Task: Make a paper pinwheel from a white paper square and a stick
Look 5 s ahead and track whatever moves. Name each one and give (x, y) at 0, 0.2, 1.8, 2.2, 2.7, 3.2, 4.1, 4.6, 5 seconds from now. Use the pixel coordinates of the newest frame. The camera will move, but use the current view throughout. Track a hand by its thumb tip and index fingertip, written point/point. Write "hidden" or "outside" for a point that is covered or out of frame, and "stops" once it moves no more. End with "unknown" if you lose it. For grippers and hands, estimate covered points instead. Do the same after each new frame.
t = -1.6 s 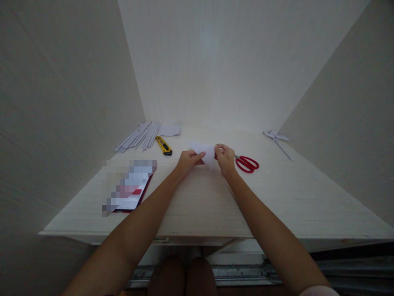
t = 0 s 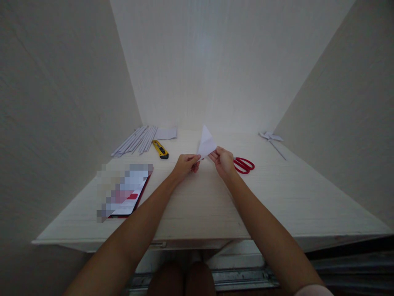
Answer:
folded white paper: (206, 144) (207, 144) (198, 151) (199, 150) (201, 149) (201, 149) (201, 164) (203, 168) (205, 169)
left hand: (201, 156)/(200, 164) (201, 157)/(201, 164) (196, 149)/(202, 161) (193, 148)/(201, 162) (200, 154)/(203, 163) (195, 149)/(201, 160) (197, 159)/(199, 157) (199, 164)/(201, 164) (203, 167)/(204, 162)
right hand: (215, 149)/(216, 148) (217, 148)/(218, 148) (207, 152)/(210, 155) (207, 152)/(210, 154) (210, 153)/(212, 153) (210, 153)/(211, 152) (212, 160)/(209, 162) (214, 163)/(214, 162) (214, 162)/(215, 161)

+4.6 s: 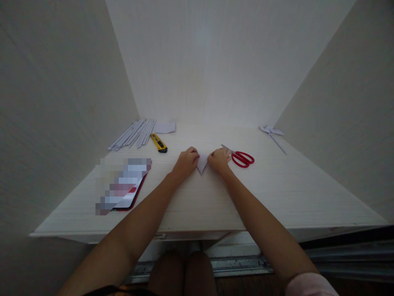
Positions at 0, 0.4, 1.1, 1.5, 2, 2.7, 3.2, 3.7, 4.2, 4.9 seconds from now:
folded white paper: (202, 162) (204, 163) (204, 162) (204, 161) (204, 161) (203, 161) (203, 161) (205, 162) (206, 165) (210, 143)
left hand: (198, 158)/(200, 158) (202, 161)/(203, 156) (210, 173)/(205, 153) (198, 154)/(198, 155) (205, 168)/(203, 161) (196, 157)/(196, 155) (198, 160)/(199, 153) (204, 171)/(209, 164) (212, 183)/(216, 172) (192, 142)/(200, 146)
right hand: (213, 157)/(213, 156) (213, 156)/(214, 155) (213, 156)/(214, 155) (213, 156)/(214, 155) (213, 155)/(214, 155) (213, 156)/(213, 156) (214, 157)/(214, 155) (214, 156)/(215, 155) (214, 155)/(214, 154) (222, 137)/(220, 138)

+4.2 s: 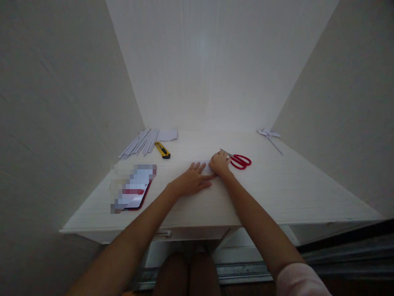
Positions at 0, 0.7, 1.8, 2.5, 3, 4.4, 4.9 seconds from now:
folded white paper: (206, 168) (208, 148) (200, 154) (208, 149) (204, 152) (207, 168) (206, 168)
left hand: (211, 184)/(215, 174) (192, 148)/(200, 151) (203, 157)/(200, 150) (202, 157)/(201, 161) (191, 149)/(194, 154) (205, 163)/(206, 167) (205, 160)/(205, 165)
right hand: (213, 159)/(214, 158) (219, 142)/(218, 143) (206, 149)/(208, 153) (208, 149)/(210, 155) (205, 151)/(206, 155) (209, 150)/(210, 150) (204, 152)/(204, 157)

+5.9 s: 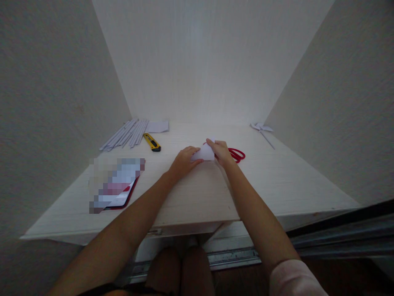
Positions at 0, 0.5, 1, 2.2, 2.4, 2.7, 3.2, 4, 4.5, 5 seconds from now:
folded white paper: (205, 153) (201, 147) (195, 143) (196, 147) (196, 148) (198, 148) (198, 150) (195, 144) (198, 144) (199, 148)
left hand: (204, 161)/(202, 150) (197, 151)/(196, 149) (191, 146)/(194, 152) (192, 150)/(192, 145) (194, 149)/(192, 148) (192, 147)/(192, 143) (188, 148)/(192, 144) (191, 144)/(189, 143) (195, 150)/(195, 146) (195, 149)/(195, 145)
right hand: (206, 140)/(205, 145) (208, 135)/(202, 145) (203, 144)/(199, 146) (199, 147)/(199, 150) (200, 147)/(199, 150) (202, 147)/(197, 144) (202, 148)/(199, 149) (200, 146)/(201, 141) (202, 144)/(202, 140) (201, 145)/(203, 145)

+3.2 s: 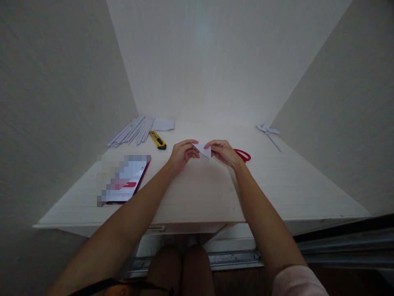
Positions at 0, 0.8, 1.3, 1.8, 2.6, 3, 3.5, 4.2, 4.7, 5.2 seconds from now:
left hand: (194, 147)/(198, 143) (197, 144)/(195, 142) (201, 150)/(201, 145) (201, 149)/(201, 144) (201, 149)/(200, 147) (201, 149)/(200, 148) (203, 150)/(201, 150) (202, 153)/(203, 151) (203, 153)/(203, 150) (204, 155)/(203, 155)
right hand: (209, 148)/(205, 148) (206, 146)/(208, 141) (208, 143)/(208, 139) (207, 145)/(208, 145) (209, 142)/(210, 147) (210, 142)/(211, 147) (211, 143)/(212, 147) (213, 144)/(214, 149) (209, 144)/(209, 147) (209, 146)/(210, 150)

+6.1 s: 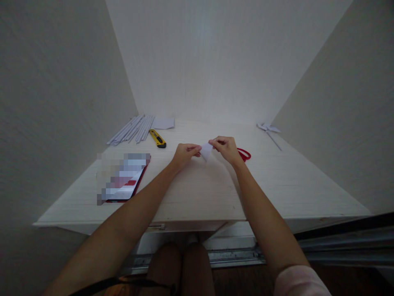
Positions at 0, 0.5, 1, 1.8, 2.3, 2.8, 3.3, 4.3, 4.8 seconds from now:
folded white paper: (206, 150) (206, 151) (205, 152) (206, 149) (206, 148) (206, 144) (207, 143) stops
left hand: (202, 148)/(203, 148) (203, 149)/(204, 148) (203, 149)/(205, 150) (203, 146)/(202, 149) (204, 148)/(202, 151) (204, 148)/(205, 150) (206, 150)/(207, 153) (207, 157)/(204, 151) (201, 153)/(204, 147)
right hand: (210, 141)/(211, 147) (209, 142)/(211, 147) (208, 144)/(209, 148) (211, 139)/(211, 146) (212, 137)/(213, 145) (215, 135)/(215, 142) (215, 134)/(215, 143) (217, 135)/(217, 145) (217, 133)/(218, 143)

